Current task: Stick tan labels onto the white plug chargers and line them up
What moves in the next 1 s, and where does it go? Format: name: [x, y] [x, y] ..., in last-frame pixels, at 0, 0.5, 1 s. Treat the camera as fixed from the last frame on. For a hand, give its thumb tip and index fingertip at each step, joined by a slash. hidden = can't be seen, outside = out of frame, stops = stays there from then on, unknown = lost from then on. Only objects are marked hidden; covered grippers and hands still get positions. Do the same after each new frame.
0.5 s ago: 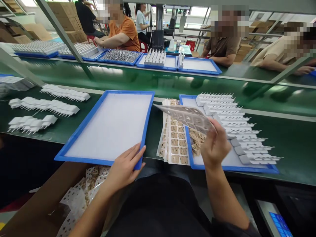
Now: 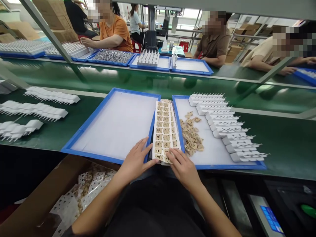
sheet of tan labels: [165, 130] [168, 129] [173, 133]
left hand: [156, 164]/[153, 145] [164, 147]/[156, 140] [149, 150]/[147, 136]
right hand: [172, 161]/[166, 154] [162, 165]/[160, 152] [165, 166]/[165, 157]

